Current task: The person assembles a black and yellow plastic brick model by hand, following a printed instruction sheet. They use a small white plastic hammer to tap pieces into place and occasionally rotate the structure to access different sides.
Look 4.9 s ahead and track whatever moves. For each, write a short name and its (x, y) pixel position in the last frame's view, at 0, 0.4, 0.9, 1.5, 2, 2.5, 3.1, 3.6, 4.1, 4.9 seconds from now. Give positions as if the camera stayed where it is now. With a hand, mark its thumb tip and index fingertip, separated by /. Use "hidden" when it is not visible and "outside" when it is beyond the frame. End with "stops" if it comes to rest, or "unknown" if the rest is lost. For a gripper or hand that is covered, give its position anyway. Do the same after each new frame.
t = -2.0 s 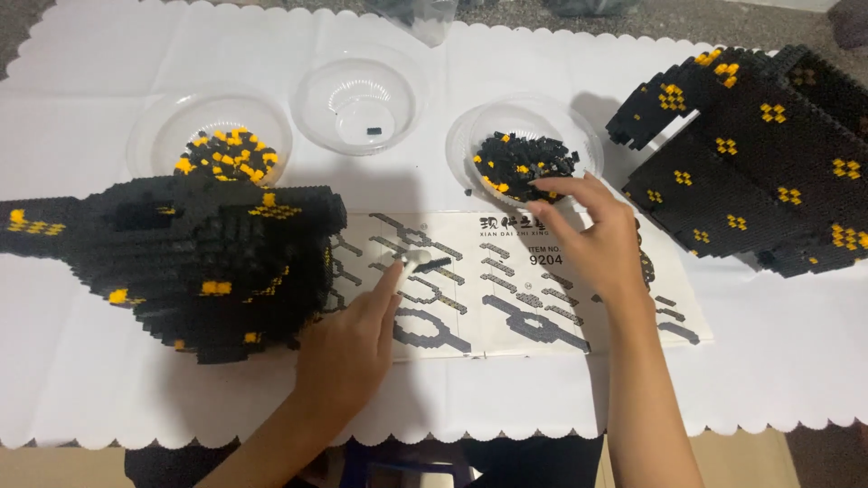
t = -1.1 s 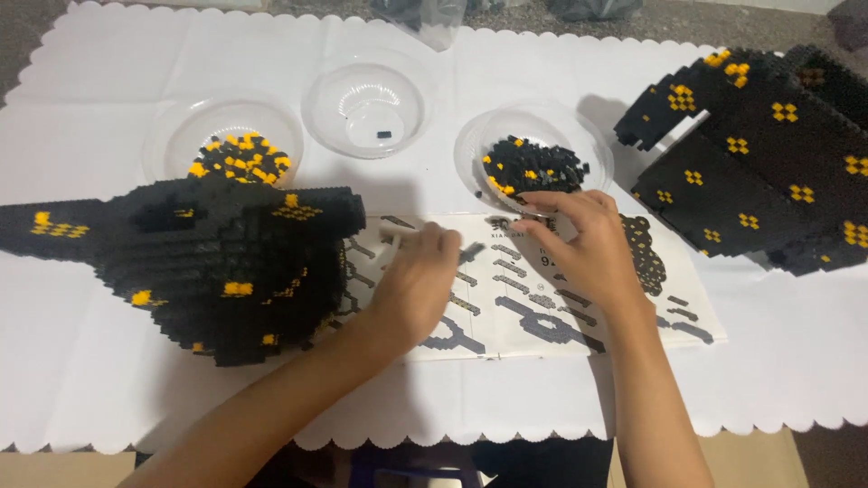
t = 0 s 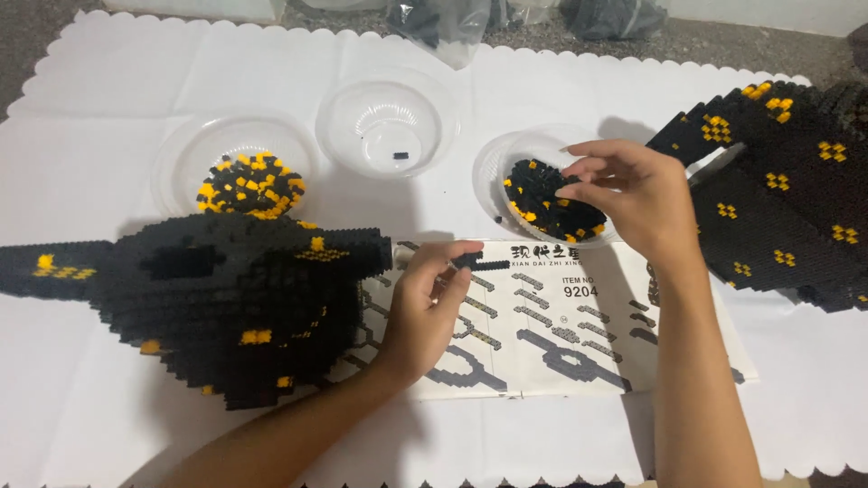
small black brick sub-assembly: (479, 262) (476, 262) (471, 264) (476, 267) (462, 266) (468, 264) (462, 262) (465, 262) (463, 262) (453, 277)
tiny black brick: (574, 179) (498, 263) (482, 266) hidden hidden hidden hidden hidden hidden hidden
left hand: (463, 267)/(479, 245) (465, 265)/(478, 244) (460, 266)/(475, 242) (470, 276)/(485, 251) (466, 270)/(470, 247) (466, 272)/(466, 235) (465, 276)/(464, 235) (464, 271)/(466, 237) (468, 277)/(467, 242) (457, 276)/(460, 255)
right hand: (563, 192)/(567, 153) (491, 288)/(500, 238) (478, 289)/(495, 226) (482, 288)/(498, 227) (481, 290)/(491, 233) (487, 276)/(497, 227) (487, 275)/(501, 225) (488, 267)/(503, 224) (484, 271)/(504, 224) (480, 288)/(482, 237)

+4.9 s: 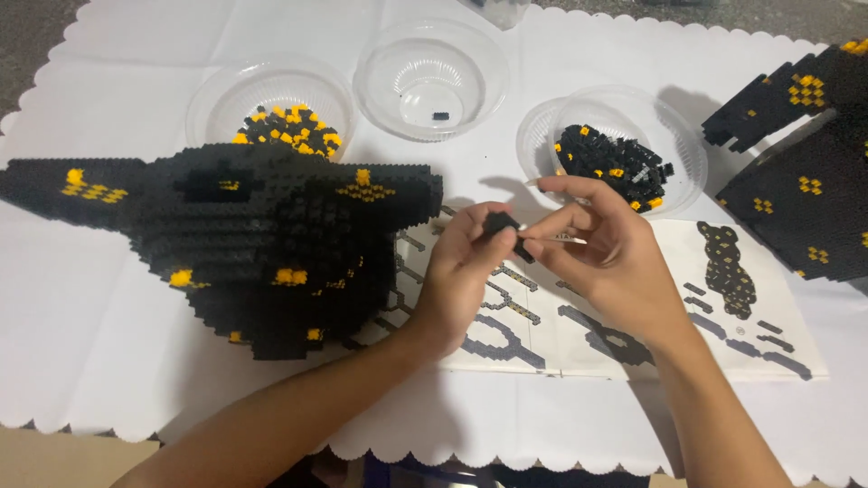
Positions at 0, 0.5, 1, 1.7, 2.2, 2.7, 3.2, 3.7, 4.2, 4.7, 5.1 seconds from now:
small white plastic hammer: hidden hidden (476, 259) (525, 238) (537, 233) (539, 258) (527, 254) (518, 260) (510, 236) (499, 200) (497, 201)
small black brick sub-assembly: (505, 232) (507, 246) (504, 256) (514, 257) (507, 256) (503, 250) (510, 258) (513, 257) (514, 92) (514, 92) (496, 62)
left hand: (505, 236)/(508, 215) (488, 267)/(484, 233) (464, 303)/(467, 271) (477, 296)/(515, 248) (474, 280)/(531, 233) (489, 296)/(531, 248) (484, 299)/(520, 255) (472, 322)/(514, 262) (472, 297)/(496, 240) (488, 242)/(497, 197) (470, 239)/(484, 205)
right hand: (532, 247)/(539, 191) (540, 277)/(533, 216) (545, 289)/(529, 229) (546, 283)/(529, 225) (548, 279)/(528, 222) (556, 270)/(531, 222) (553, 269)/(525, 221) (553, 272)/(528, 225) (554, 269)/(529, 224) (545, 122)/(536, 111) (516, 89)/(496, 61)

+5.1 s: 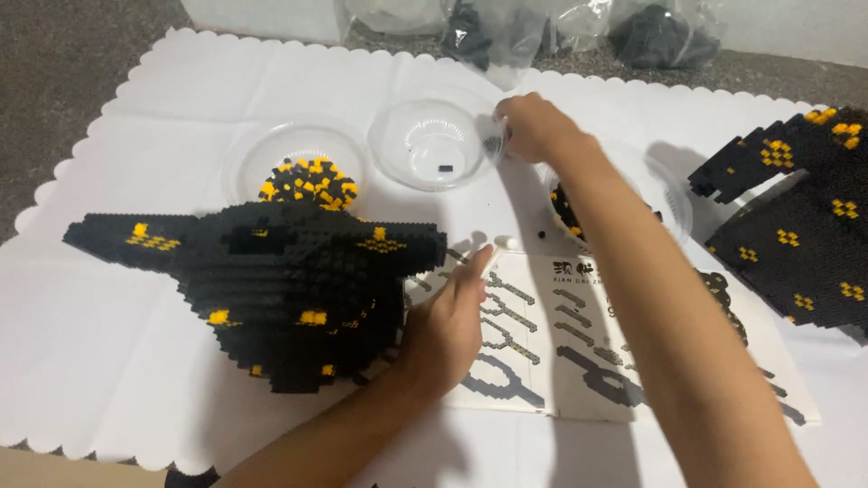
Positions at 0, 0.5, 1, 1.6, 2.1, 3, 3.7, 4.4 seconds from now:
small white plastic hammer: (496, 248) (495, 244) (512, 260) (521, 274) (535, 300) hidden hidden hidden
small black brick sub-assembly: (498, 119) (536, 221) (517, 304) (520, 306) (549, 308) (557, 293) (553, 297) (558, 292)
left hand: (472, 282)/(485, 252) (467, 297)/(479, 254) (489, 299)/(506, 257) (487, 311)/(510, 277) (548, 322)/(557, 290) (538, 303)/(542, 283) (555, 333)/(559, 275) (542, 307)/(552, 278)
right hand: (516, 144)/(498, 119) (535, 248)/(537, 226) (534, 321)/(528, 283) (543, 319)/(532, 288) (569, 319)/(562, 264) (592, 313)/(585, 266) (578, 303)/(574, 260) (599, 308)/(582, 270)

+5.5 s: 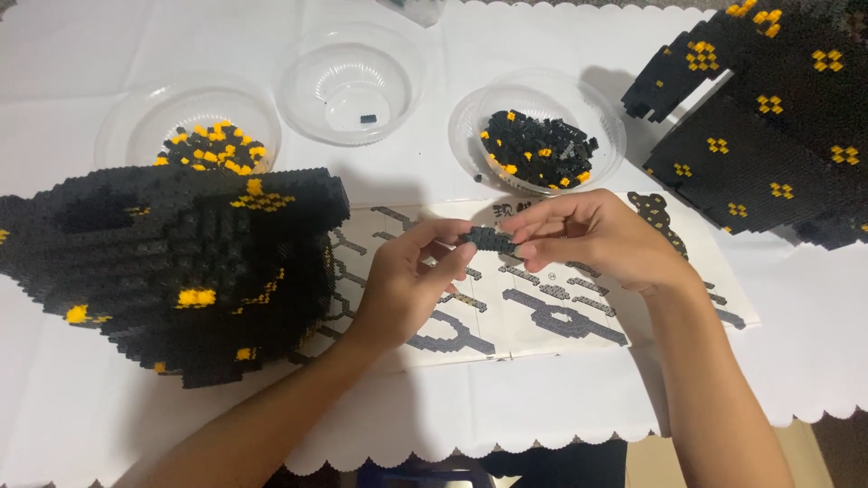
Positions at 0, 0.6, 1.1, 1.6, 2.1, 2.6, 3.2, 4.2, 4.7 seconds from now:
small black brick sub-assembly: (490, 240) (488, 241) (482, 248) (459, 236) (459, 234) (448, 243) (452, 246) stops
tiny black brick: hidden hidden hidden hidden (479, 157) (472, 225) (468, 232) stops
left hand: (468, 253)/(470, 235) (471, 255)/(470, 238) (467, 251)/(466, 249) (447, 237)/(446, 237) (451, 240)/(449, 240) (449, 229)/(458, 212) (448, 230)/(457, 207) (448, 234)/(458, 210) (451, 229)/(458, 217)
right hand: (525, 257)/(508, 231) (524, 259)/(505, 236) (531, 255)/(512, 232) (501, 126)/(493, 106) (489, 160)/(486, 151) (486, 237)/(480, 216) (479, 245)/(477, 209) stops

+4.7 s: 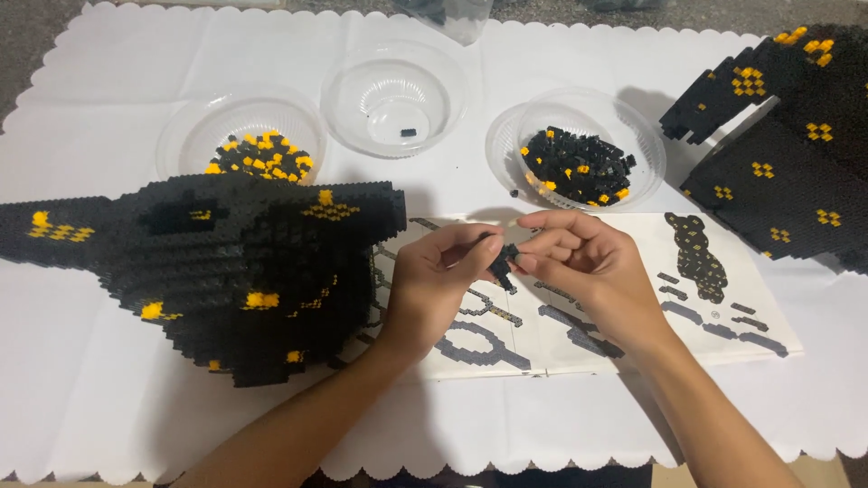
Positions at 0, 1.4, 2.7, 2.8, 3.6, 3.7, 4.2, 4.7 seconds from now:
small white plastic hammer: hidden (515, 240) (503, 261) (502, 259) (492, 243) (500, 234) (501, 248) (502, 244)
small black brick sub-assembly: (500, 264) (502, 267) (512, 279) (512, 279) (504, 272) stops
left hand: (498, 245)/(503, 233) (484, 261)/(504, 249) (499, 272)/(507, 246) (498, 272)/(506, 245) (494, 257)/(489, 233) (497, 251)/(495, 234) (485, 276)/(501, 247) (488, 269)/(498, 241)
right hand: (526, 267)/(518, 225) (511, 284)/(509, 229) (553, 249)/(528, 241) (555, 249)/(529, 242) (524, 278)/(508, 239) stops

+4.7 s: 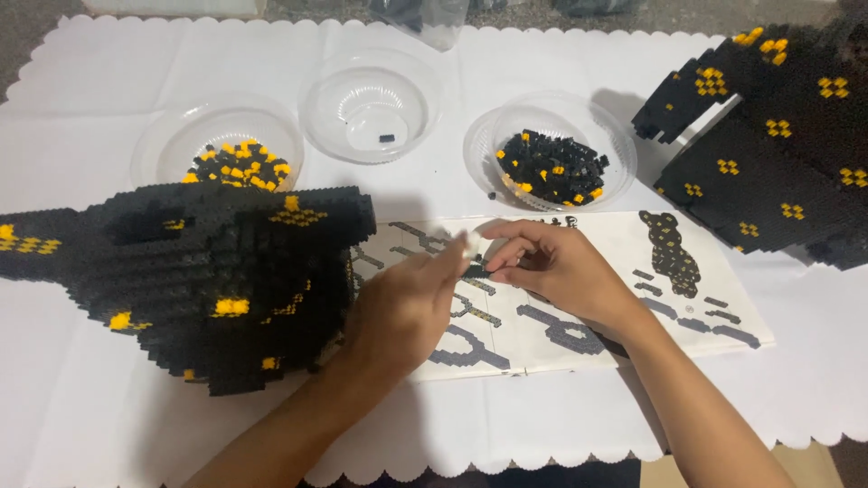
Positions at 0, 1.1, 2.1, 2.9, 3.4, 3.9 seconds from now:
small white plastic hammer: (473, 245) (451, 241) (451, 240) (460, 243) (455, 236) (424, 221)
small black brick sub-assembly: (475, 270) (472, 265) (472, 264) (477, 267) (473, 269) (478, 252)
tiny black brick: hidden hidden hidden (579, 142) (540, 161) (507, 234)
left hand: (461, 270)/(470, 242) (451, 276)/(446, 246) (454, 280)/(442, 267) (477, 279)/(468, 251) (470, 274)/(456, 257) (470, 254)/(454, 208)
right hand: (499, 279)/(480, 243) (574, 203)/(570, 197) (593, 140)/(591, 130) (583, 146)/(587, 140) (547, 170)/(546, 152) (520, 241)/(513, 229)

